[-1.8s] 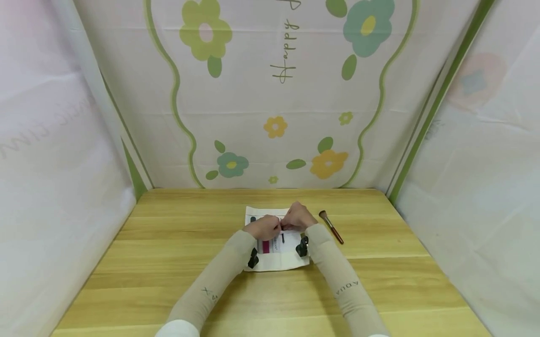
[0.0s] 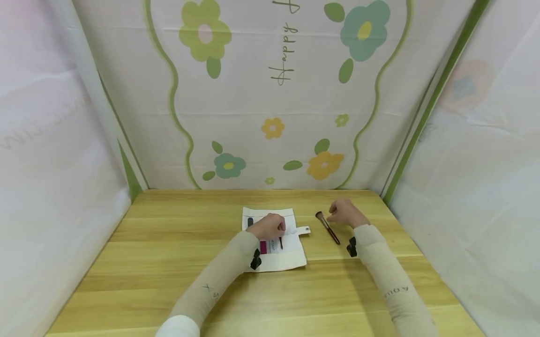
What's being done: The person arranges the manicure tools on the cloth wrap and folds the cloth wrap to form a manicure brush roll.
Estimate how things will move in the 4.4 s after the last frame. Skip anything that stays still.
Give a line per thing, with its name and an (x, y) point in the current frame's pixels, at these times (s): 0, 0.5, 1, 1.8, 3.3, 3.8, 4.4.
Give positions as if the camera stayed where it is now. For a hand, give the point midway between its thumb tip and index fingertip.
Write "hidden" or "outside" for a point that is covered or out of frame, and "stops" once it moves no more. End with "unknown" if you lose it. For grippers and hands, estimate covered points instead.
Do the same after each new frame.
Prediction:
large red-handled brush: (328, 227) (328, 227) (327, 229) (298, 209) (285, 225) (283, 224) (285, 234)
right hand: (330, 218) (328, 224) (324, 227) (298, 207) (286, 222) (283, 217) (283, 221)

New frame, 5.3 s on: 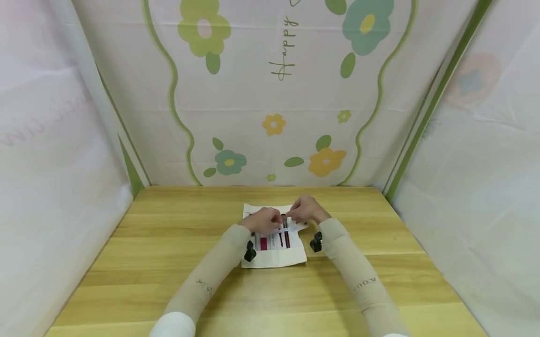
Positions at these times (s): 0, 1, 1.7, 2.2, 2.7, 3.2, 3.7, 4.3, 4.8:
large red-handled brush: (286, 232) (286, 232) (285, 229) (281, 222) (275, 223) (271, 227) stops
left hand: (279, 227) (242, 212) (244, 207) (230, 219) (229, 245) (235, 264) (230, 266) (235, 266) (236, 264)
right hand: (288, 218) (304, 259) (302, 251) (310, 233) (308, 219) (301, 213) (301, 221) (307, 262) (306, 265)

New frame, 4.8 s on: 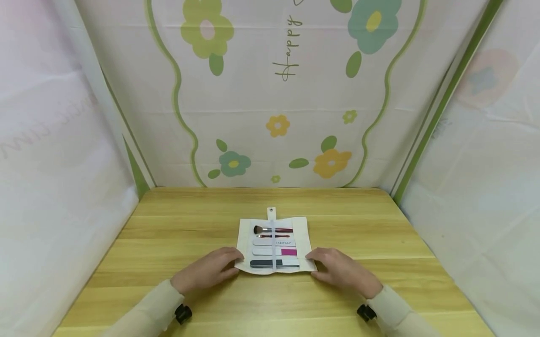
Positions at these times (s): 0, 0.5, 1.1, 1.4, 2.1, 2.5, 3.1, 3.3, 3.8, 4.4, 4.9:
white cloth roll-up wrap: (274, 246) (274, 240) (273, 239) (272, 238) (274, 237) (274, 234) (274, 229) stops
left hand: (240, 267) (240, 259) (238, 249) (237, 248) (246, 247) (246, 246) (245, 228) (245, 226) (256, 224) (265, 225) (265, 224)
right hand: (310, 268) (309, 256) (306, 241) (301, 249) (301, 250) (300, 242) (300, 226) (301, 224) (301, 224) (293, 211) (272, 211)

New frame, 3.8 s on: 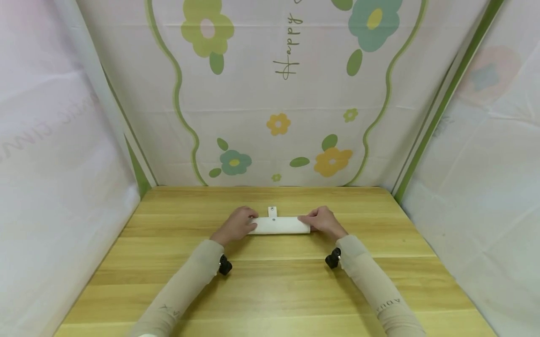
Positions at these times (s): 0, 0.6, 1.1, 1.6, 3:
right hand: (302, 222) (293, 209) (273, 210) (272, 212) (273, 222)

